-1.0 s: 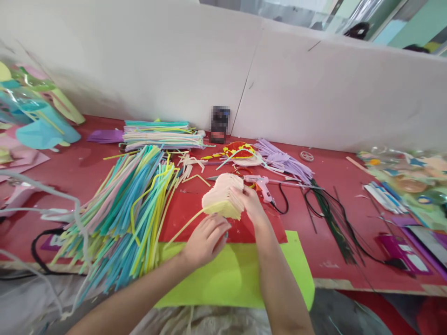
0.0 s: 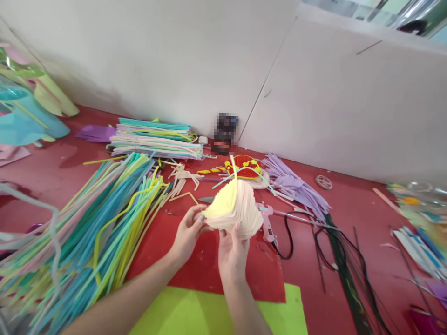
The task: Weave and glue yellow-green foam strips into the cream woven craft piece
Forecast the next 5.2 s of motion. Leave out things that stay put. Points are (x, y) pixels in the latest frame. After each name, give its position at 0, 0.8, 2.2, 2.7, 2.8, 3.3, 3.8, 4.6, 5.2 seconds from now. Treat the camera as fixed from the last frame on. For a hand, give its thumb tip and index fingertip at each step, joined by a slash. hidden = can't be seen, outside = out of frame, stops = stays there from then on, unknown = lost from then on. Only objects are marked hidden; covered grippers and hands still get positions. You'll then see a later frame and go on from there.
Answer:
cream and yellow woven craft piece: (234, 209) (219, 221) (221, 223) (219, 226) (218, 227) stops
left hand: (203, 214)/(204, 209) (203, 212)/(205, 205) (214, 232)/(214, 216) (211, 226)/(211, 218) (205, 218)/(207, 216) (191, 204)/(193, 203) (193, 206)/(192, 205) (193, 206)/(196, 206) (194, 207)/(193, 209)
right hand: (238, 222)/(243, 209) (228, 220)/(227, 212) (227, 223)/(230, 213) (230, 222)/(232, 213) (230, 222)/(233, 213) (229, 222)/(232, 214) stops

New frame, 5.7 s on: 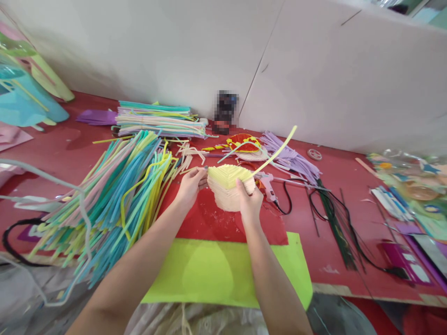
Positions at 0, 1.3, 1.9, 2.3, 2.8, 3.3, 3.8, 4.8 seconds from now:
cream and yellow woven craft piece: (228, 187) (217, 197) stops
left hand: (208, 169)/(207, 173) (209, 178)/(207, 169) (206, 180)/(207, 169) (205, 179)/(207, 169) (206, 179)/(207, 167) (199, 184)/(202, 189) (210, 180)/(212, 186) (198, 171)/(198, 176)
right hand: (238, 180)/(239, 179) (233, 182)/(232, 184) (234, 186)/(236, 183) (235, 185)/(237, 186) (235, 186)/(237, 187) (238, 184)/(239, 187) (280, 183)/(276, 186) (270, 184)/(273, 188)

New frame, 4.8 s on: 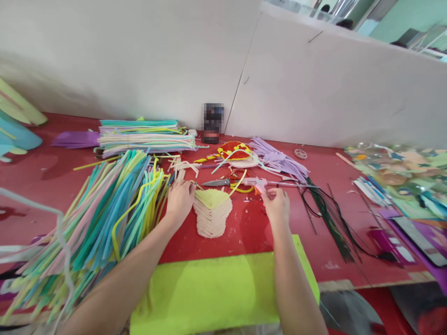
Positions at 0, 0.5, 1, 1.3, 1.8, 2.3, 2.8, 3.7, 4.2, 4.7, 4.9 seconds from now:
left hand: (193, 186)/(193, 191) (202, 192)/(203, 195) (199, 191)/(200, 189) (201, 194)/(199, 193) (204, 192)/(201, 191) (201, 193)/(202, 191) (163, 198)/(167, 202) (198, 182)/(194, 185) (212, 220)/(216, 217) (211, 216)/(215, 211) (206, 214)/(213, 206)
right hand: (265, 190)/(268, 193) (263, 190)/(268, 194) (261, 191)/(265, 196) (261, 191)/(265, 196) (261, 190)/(263, 195) (266, 188)/(269, 192) (275, 188)/(275, 192) (225, 205)/(222, 194) (231, 207)/(229, 204) (230, 214)/(227, 213) (228, 214)/(225, 213)

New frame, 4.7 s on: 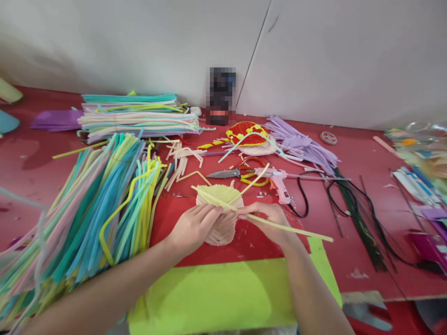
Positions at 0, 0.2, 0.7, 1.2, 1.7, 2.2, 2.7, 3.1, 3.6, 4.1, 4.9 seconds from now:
pale yellow pipe cleaner strip: (257, 219) (256, 219) (243, 205) (245, 201) (235, 204) (236, 205) (235, 203) (233, 201) (234, 200) (235, 201) (236, 203)
left hand: (217, 218)/(222, 212) (212, 214)/(220, 206) (219, 223)/(228, 218) (220, 215)/(224, 215) (216, 214)/(222, 211) (217, 215)/(224, 213) (222, 220)/(227, 215) (226, 228)/(224, 231) (225, 230)/(217, 204) (228, 233)/(218, 204) (220, 215)/(224, 213)
right hand: (242, 218)/(238, 215) (239, 217)/(236, 215) (250, 200)/(248, 201) (245, 209)/(242, 203) (238, 209)/(232, 206) (242, 212)/(231, 211) (240, 213)/(227, 212) (235, 213)/(223, 212) (237, 210)/(226, 211) (237, 211)/(226, 212) (234, 217)/(231, 215)

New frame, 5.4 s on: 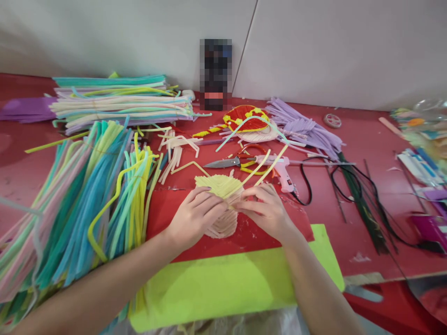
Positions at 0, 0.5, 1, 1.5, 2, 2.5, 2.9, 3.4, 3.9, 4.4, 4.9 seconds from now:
left hand: (221, 209)/(227, 207) (230, 221)/(231, 221) (227, 218)/(231, 218) (227, 216)/(229, 216) (222, 209)/(226, 209) (237, 234)/(225, 197) (233, 228)/(222, 196) (232, 230)/(225, 197) (232, 230)/(227, 198) (232, 228)/(223, 197) (233, 230)/(231, 199)
right hand: (240, 206)/(235, 207) (241, 209)/(240, 216) (238, 208)/(237, 211) (243, 204)/(238, 208) (241, 204)/(237, 206) (234, 199)/(232, 201) (233, 201)/(228, 202) (239, 197)/(232, 196) (238, 196)/(232, 195) (236, 195)/(231, 192) (278, 179)/(276, 177)

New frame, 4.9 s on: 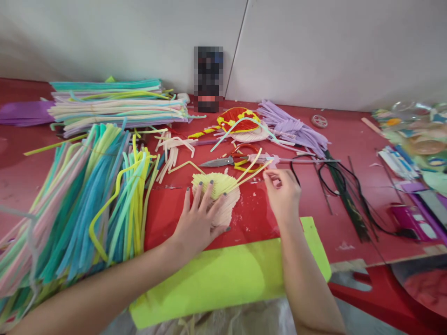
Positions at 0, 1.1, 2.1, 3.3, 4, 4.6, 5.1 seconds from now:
pale yellow pipe cleaner strip: (237, 185) (232, 194) stops
pink hot glue gun: (270, 163) (301, 153) (282, 173) (250, 189) (252, 190) (257, 188) (263, 187)
left hand: (227, 224)/(225, 195) (227, 223)/(225, 196) (217, 220)/(215, 203) (214, 223)/(217, 210) (215, 221)/(216, 211) (214, 223)/(216, 210) (213, 225)/(217, 211)
right hand: (269, 175)/(266, 173) (306, 167)/(305, 171) (283, 189)/(287, 182) (249, 204)/(260, 193) (253, 204)/(261, 194) (258, 202)/(264, 192) (264, 199)/(271, 191)

